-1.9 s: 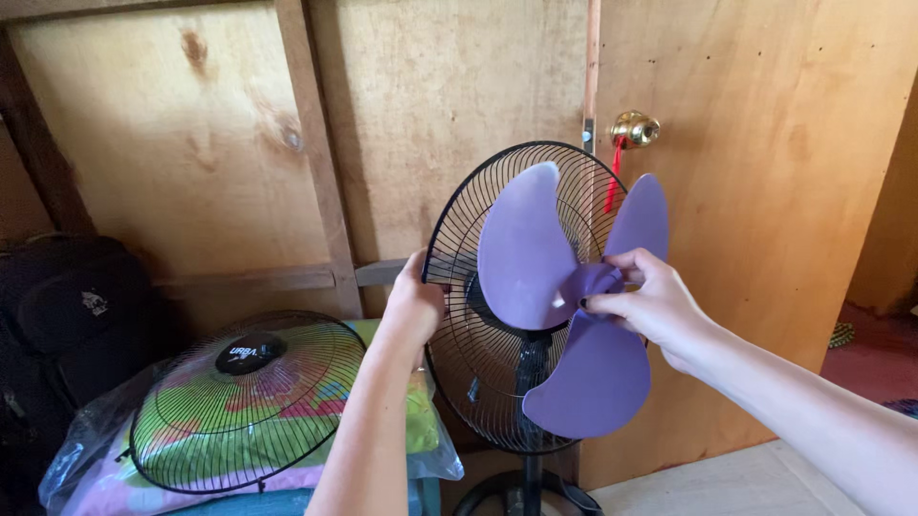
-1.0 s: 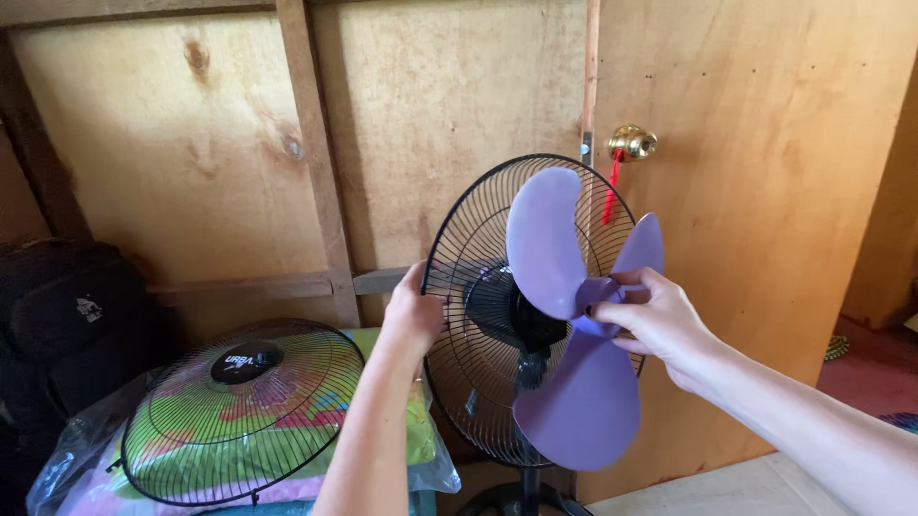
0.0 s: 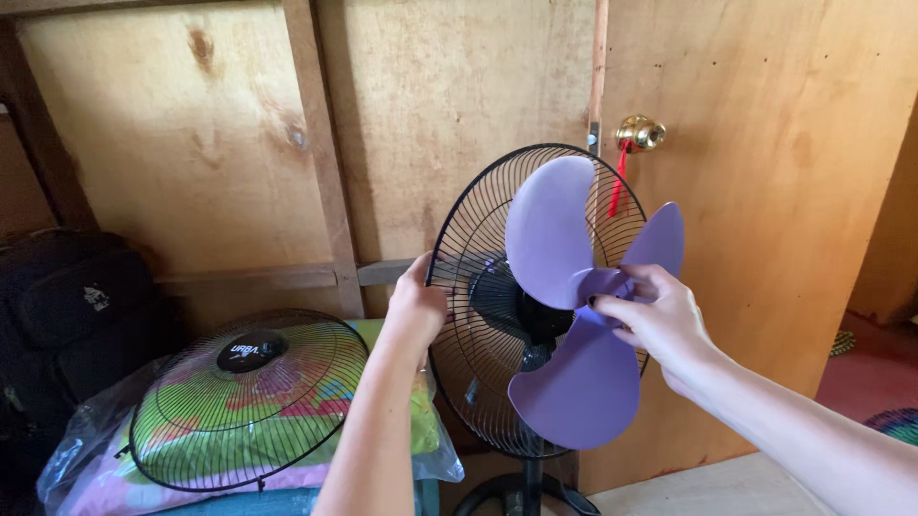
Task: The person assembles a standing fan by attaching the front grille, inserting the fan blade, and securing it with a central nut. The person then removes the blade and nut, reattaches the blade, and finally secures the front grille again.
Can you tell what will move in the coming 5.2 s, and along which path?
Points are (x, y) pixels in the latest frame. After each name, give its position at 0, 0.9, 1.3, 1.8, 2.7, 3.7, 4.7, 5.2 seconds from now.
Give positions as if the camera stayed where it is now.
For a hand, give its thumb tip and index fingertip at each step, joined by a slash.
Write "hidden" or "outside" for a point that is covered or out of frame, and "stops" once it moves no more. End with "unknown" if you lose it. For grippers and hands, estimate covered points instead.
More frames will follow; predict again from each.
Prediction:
purple three-blade fan propeller: (601, 292) (614, 298) (602, 296) (617, 291) (602, 297) (581, 301) stops
left hand: (438, 295)/(437, 253) (443, 295)/(439, 255) (434, 299)/(437, 258) (448, 282)/(440, 245) (445, 306)/(444, 238) (468, 294)/(421, 242) (444, 279)/(423, 250) (430, 285)/(416, 266)
right hand: (599, 301)/(616, 273) (610, 308)/(621, 279) (601, 304)/(615, 274) (609, 303)/(629, 270) (601, 303)/(611, 273) (577, 331)/(589, 287) (569, 364)/(585, 308) (573, 322)/(586, 267)

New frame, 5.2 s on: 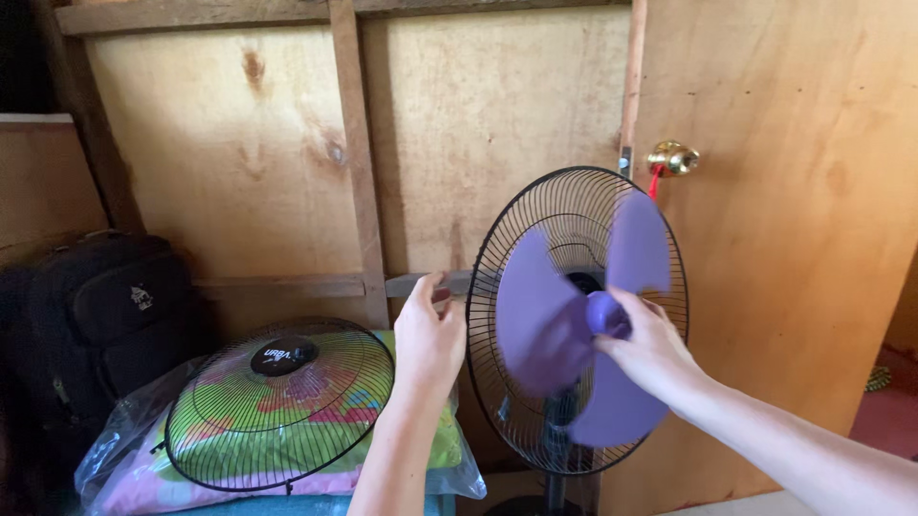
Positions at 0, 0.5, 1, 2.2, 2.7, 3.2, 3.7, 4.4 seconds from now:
black plastic blade nut: hidden hidden hidden (353, 220) (583, 216) (670, 294) (616, 325) (615, 319)
left hand: (455, 298)/(440, 279) (345, 322)/(340, 304) (315, 343)/(294, 325) (348, 203)/(360, 221) (551, 176)/(580, 232) (527, 242)/(492, 224) (513, 271)/(509, 217) (516, 274)/(504, 222)
right hand: (596, 339)/(609, 284) (478, 271)/(487, 220) (319, 321)/(318, 279) (387, 219)/(384, 171) (616, 242)/(574, 192) (668, 298)/(662, 284) (621, 338)/(619, 316) (625, 327)/(629, 324)

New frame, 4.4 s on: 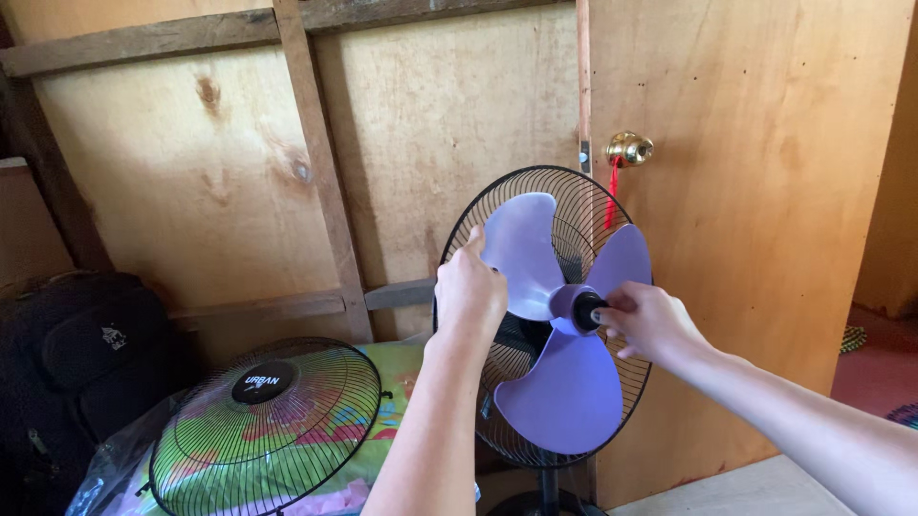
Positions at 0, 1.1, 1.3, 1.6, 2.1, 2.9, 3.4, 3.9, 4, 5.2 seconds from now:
black wire front grille with URBAN badge: (265, 413) (265, 413) (265, 413) (265, 413) (265, 413) (265, 413) (265, 413) (270, 411) (281, 410) (257, 119)
left hand: (487, 275)/(473, 225) (479, 285)/(466, 233) (479, 284)/(467, 232) (479, 287)/(466, 236) (478, 287)/(465, 236) (469, 260)/(448, 238) (276, 327)/(284, 326) (203, 473)/(180, 508) (202, 475)/(183, 506) outside/(8, 330)
right hand: (599, 317)/(603, 313) (596, 328)/(593, 303) (587, 320)/(602, 286) (587, 320)/(594, 305) (589, 309)/(598, 320) (558, 279)/(572, 250) (348, 298)/(352, 279) (351, 407)/(369, 406) (358, 412)/(376, 416) (511, 110)/(510, 107)

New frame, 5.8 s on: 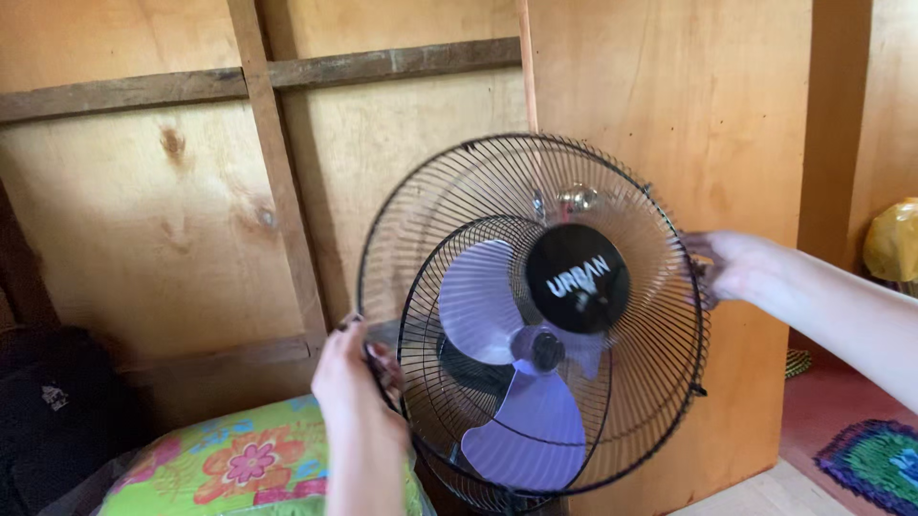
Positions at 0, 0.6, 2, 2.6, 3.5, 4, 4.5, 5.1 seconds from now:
black wire front grille with URBAN badge: (556, 294) (547, 341) (537, 354) (536, 355) (530, 356) (531, 352) (527, 350) (536, 355)
left hand: (356, 324)/(366, 329) (387, 368)/(395, 376) (391, 416)/(388, 416) (393, 391)/(393, 395) (374, 383)/(377, 391) (382, 382)/(362, 365) (455, 402)/(360, 376) (393, 345)/(391, 345)
right hand: (692, 242)/(676, 245) (615, 265)/(603, 283) (606, 286)/(587, 308) (600, 271)/(593, 279) (600, 262)/(592, 272) (596, 262)/(584, 271) (594, 261)/(584, 272) (634, 233)/(615, 251)

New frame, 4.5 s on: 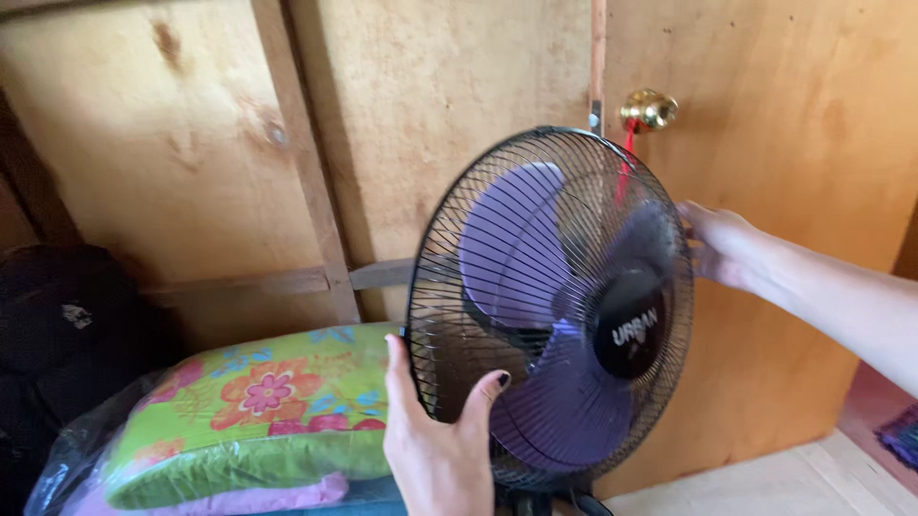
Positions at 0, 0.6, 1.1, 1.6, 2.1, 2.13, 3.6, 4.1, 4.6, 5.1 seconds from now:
left hand: (498, 378)/(386, 336) (424, 313)/(422, 307) (407, 256)/(443, 261) (326, 294)/(439, 233) (360, 293)/(384, 268) (360, 297)/(379, 274) (404, 310)/(406, 350) (410, 304)/(405, 324) (479, 323)/(387, 304) (476, 322)/(407, 284)
right hand: (681, 207)/(664, 219) (752, 174)/(715, 196) (773, 176)/(698, 217) (835, 181)/(746, 217) (817, 201)/(743, 230) (815, 202)/(744, 229) (675, 202)/(662, 216) (672, 203)/(662, 215) (674, 190)/(666, 215) (659, 206)/(658, 218)

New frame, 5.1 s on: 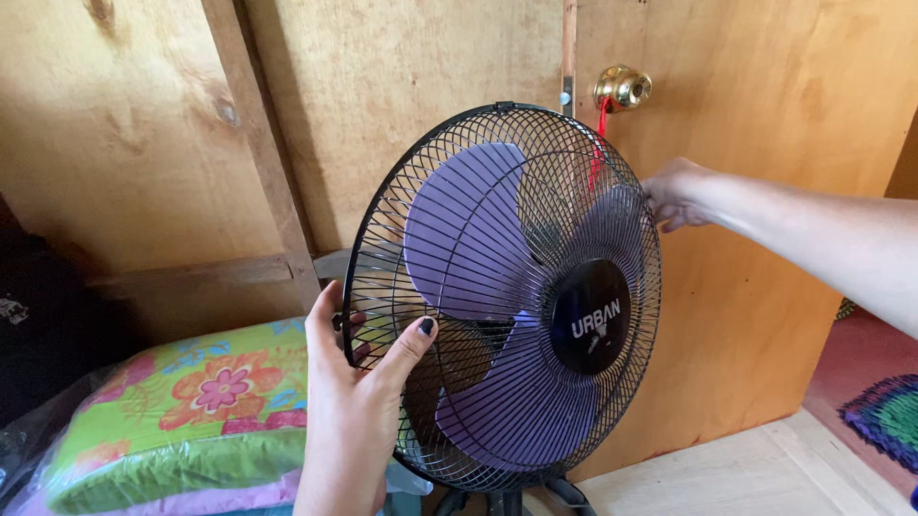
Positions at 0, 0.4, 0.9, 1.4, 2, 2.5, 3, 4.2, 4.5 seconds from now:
black wire front grille with URBAN badge: (545, 308) (558, 308) (560, 315) (564, 320) (564, 321) (579, 310) (608, 296) (211, 147) (144, 191)
left hand: (422, 324)/(345, 281) (432, 323)/(367, 294) (322, 319)/(348, 362) (349, 316)/(352, 341) (430, 363)/(346, 378) (416, 340)/(381, 370) (445, 330)/(402, 338) outside outside
right hand: (634, 186)/(633, 198) (643, 196)/(638, 202) (668, 205)/(653, 229) (669, 212)/(651, 237) (669, 210)/(646, 233) (654, 213)/(627, 223) (649, 185)/(629, 199) (486, 71)/(481, 91) (417, 143)/(401, 165)

